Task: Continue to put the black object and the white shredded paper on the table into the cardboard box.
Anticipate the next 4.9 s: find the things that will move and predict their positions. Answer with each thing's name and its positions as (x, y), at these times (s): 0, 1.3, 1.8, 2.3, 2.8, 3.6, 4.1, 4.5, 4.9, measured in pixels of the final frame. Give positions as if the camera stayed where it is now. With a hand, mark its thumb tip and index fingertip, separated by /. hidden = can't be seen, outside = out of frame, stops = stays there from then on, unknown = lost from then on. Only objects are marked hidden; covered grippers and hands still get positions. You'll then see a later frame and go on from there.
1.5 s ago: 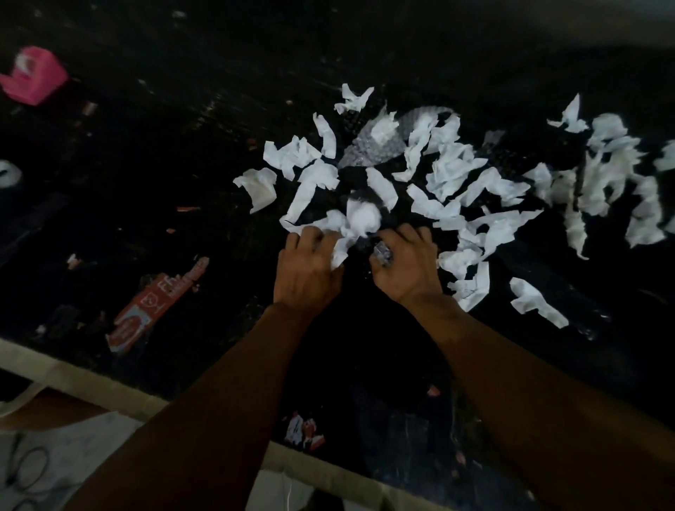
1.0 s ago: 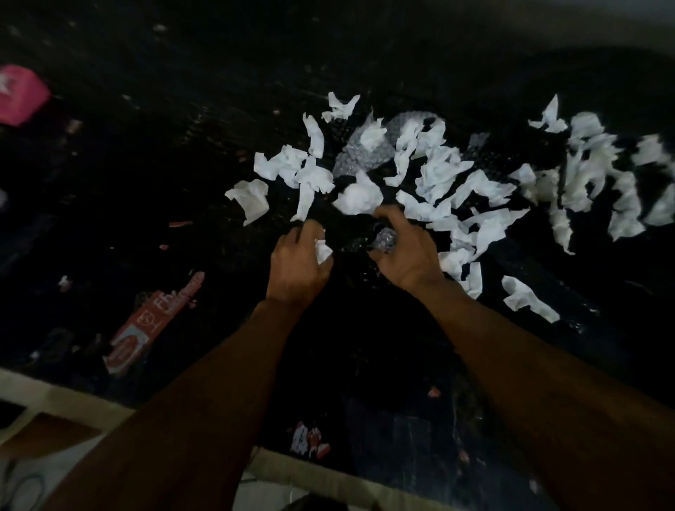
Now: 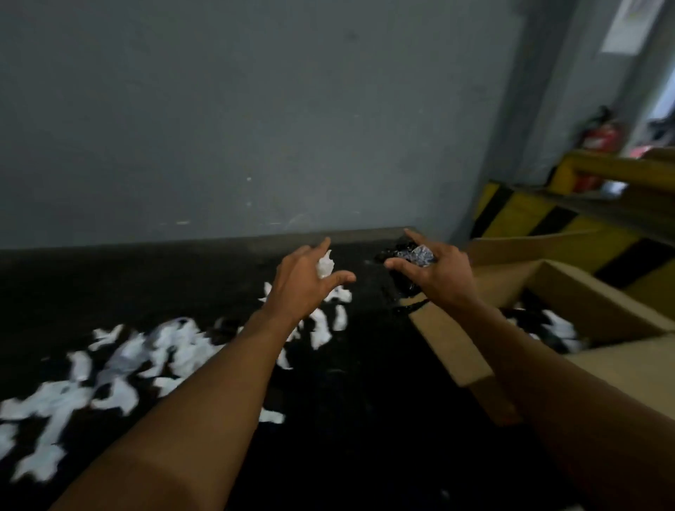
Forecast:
crumpled white paper wad: (325, 266) (489, 298) (491, 295) (492, 311) stops
black bubble wrap piece: (413, 258) (530, 286) (539, 292) (546, 322) stops
bunch of white paper scraps: (53, 406) (53, 406) (53, 406) (53, 406) (53, 406) (53, 406) (53, 406) (59, 398) (62, 418)
clear bubble wrap with paper scraps: (129, 356) (129, 356) (129, 356) (129, 356) (129, 356) (129, 356) (129, 356) (129, 356) (118, 367)
left hand: (353, 275)/(325, 240) (505, 296)/(487, 282) (499, 290)/(492, 285) (499, 289)/(490, 281) (393, 353)/(371, 336) (147, 417)/(127, 402) (75, 428)/(33, 395) (78, 426)/(67, 402) (58, 418)/(50, 417)
right hand: (387, 262)/(405, 231) (527, 288)/(525, 281) (544, 283)/(530, 279) (542, 284)/(536, 270) (446, 319)/(440, 301) (197, 376)/(198, 362) (106, 394)/(110, 365) (93, 404)/(107, 377) (110, 388)/(115, 374)

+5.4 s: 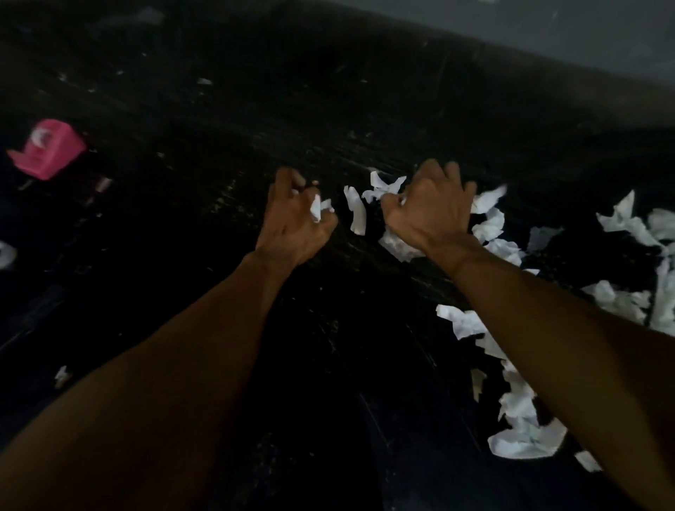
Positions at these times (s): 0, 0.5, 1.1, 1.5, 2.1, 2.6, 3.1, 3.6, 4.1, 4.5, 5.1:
bunch of white paper scraps: (320, 208) (348, 222) (374, 242) (606, 295) hidden hidden hidden hidden outside outside hidden
clear bubble wrap with paper scraps: (401, 240) (387, 261) (471, 279) outside hidden hidden hidden outside outside outside outside
left hand: (331, 212)/(316, 200) (357, 233)/(361, 204) (403, 235)/(395, 205) (671, 306)/(614, 211) unknown
right hand: (391, 192)/(412, 202) (383, 225)/(386, 207) (454, 234)/(471, 230) outside unknown

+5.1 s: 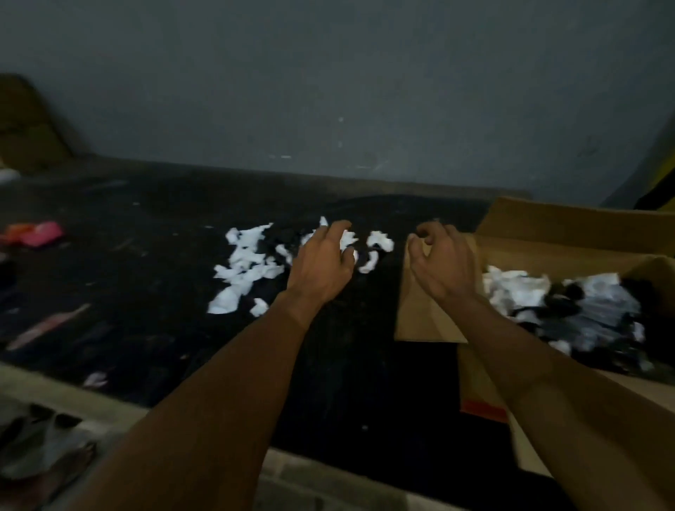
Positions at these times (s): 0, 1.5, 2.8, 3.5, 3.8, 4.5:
handful of white shredded paper: (245, 276) (245, 276) (246, 279) (244, 304) (240, 273) (257, 278)
handful of white paper and black scraps: hidden (244, 301) (290, 288) (268, 286) (274, 284) (264, 293)
left hand: (349, 247)/(346, 224) (243, 276)/(253, 262) (237, 271)/(233, 274) (235, 299)/(231, 294) (229, 271)/(233, 259) (248, 281)/(257, 264)
right hand: (412, 238)/(418, 231) (233, 296)/(254, 286) (281, 293)/(289, 290) (263, 289)/(277, 284) (271, 295)/(281, 280) (260, 295)/(276, 285)

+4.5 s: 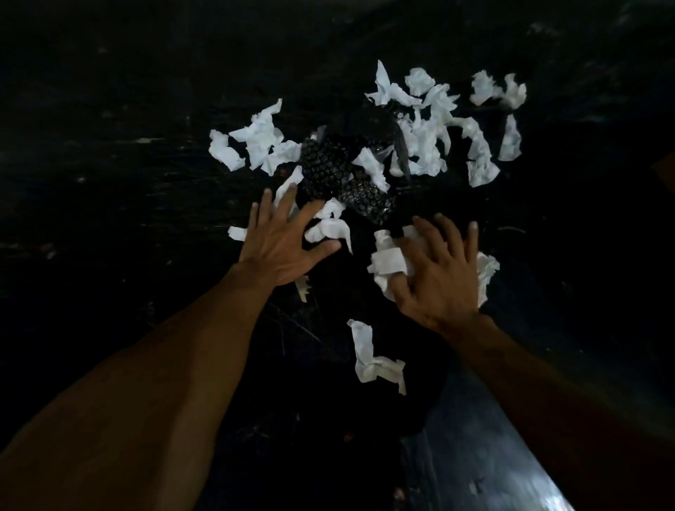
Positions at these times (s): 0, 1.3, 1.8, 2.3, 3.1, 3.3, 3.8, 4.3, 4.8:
handful of white shredded paper: (322, 224) (370, 243) (376, 247) (431, 156) hidden hidden outside outside outside
handful of white paper and black scraps: (392, 261) (427, 254) (433, 263) (554, 154) hidden hidden outside outside outside
left hand: (337, 246)/(321, 202) (352, 248)/(344, 246) (366, 260)/(357, 235) (403, 176)/(368, 132) outside outside outside outside outside
right hand: (393, 270)/(400, 238) (441, 275)/(443, 247) (429, 275)/(442, 251) (500, 180)/(495, 158) outside outside outside outside outside

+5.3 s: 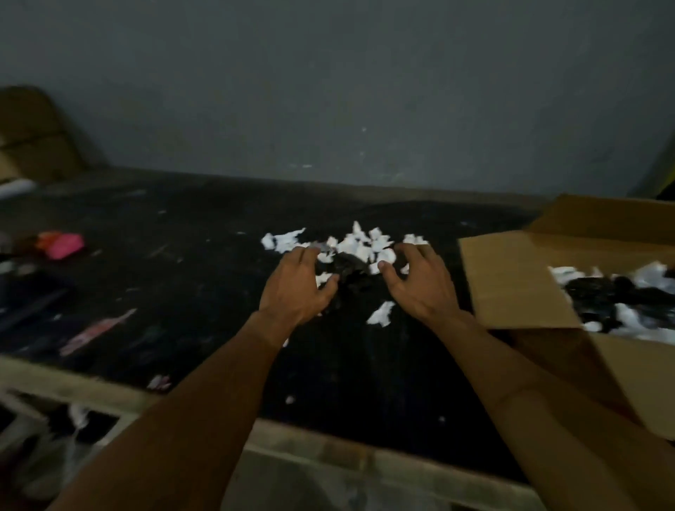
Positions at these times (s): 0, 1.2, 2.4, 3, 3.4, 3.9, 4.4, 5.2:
black bubble wrap with white paper: hidden (313, 315) (320, 285) (330, 272) (336, 265) (332, 282) (351, 274) (341, 266)
white paper strips with black wrap: hidden (376, 301) (359, 287) (362, 261) (370, 269) (358, 292) (365, 299) (352, 283)
left hand: (336, 275)/(318, 247) (314, 321)/(307, 315) (313, 284)/(321, 279) (341, 266)/(343, 249) (340, 267)/(334, 269) (330, 283)/(329, 279) (363, 277)/(367, 252) (341, 266)/(340, 262)
right hand: (382, 262)/(397, 247) (372, 314)/(374, 307) (360, 287)/(355, 286) (352, 255)/(385, 247) (363, 272)/(376, 276) (364, 296)/(368, 287) (367, 296)/(377, 300) (356, 280)/(361, 275)

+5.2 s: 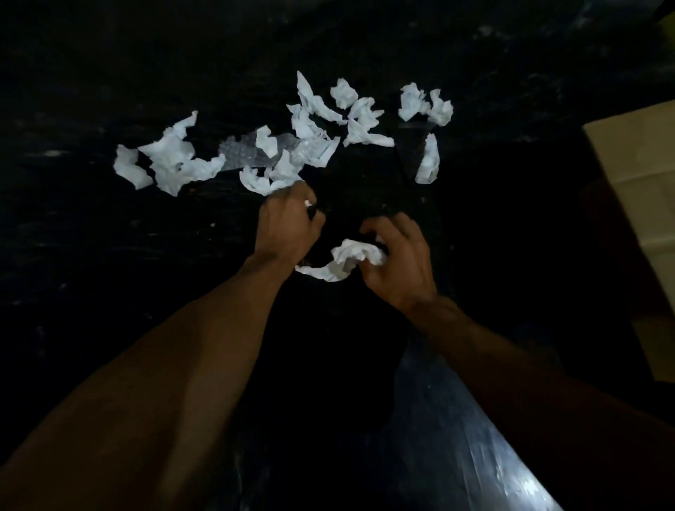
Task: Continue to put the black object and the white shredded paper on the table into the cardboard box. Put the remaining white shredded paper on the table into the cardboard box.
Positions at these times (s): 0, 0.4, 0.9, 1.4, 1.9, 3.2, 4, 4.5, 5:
black bubble wrap with white paper: (310, 208) (269, 293) (277, 302) (617, 392) outside outside hidden hidden hidden
white paper strips with black wrap: (353, 256) (327, 287) (407, 261) outside outside outside hidden hidden hidden
left hand: (314, 211)/(308, 200) (274, 303)/(268, 293) (322, 309)/(281, 266) outside/(643, 270) outside outside outside/(323, 486) (403, 230)/(363, 185) (401, 151)/(380, 94)
right hand: (360, 252)/(364, 232) (334, 304)/(341, 292) (387, 296)/(398, 218) outside outside outside outside/(551, 389) (464, 218)/(479, 177) (440, 135)/(457, 101)

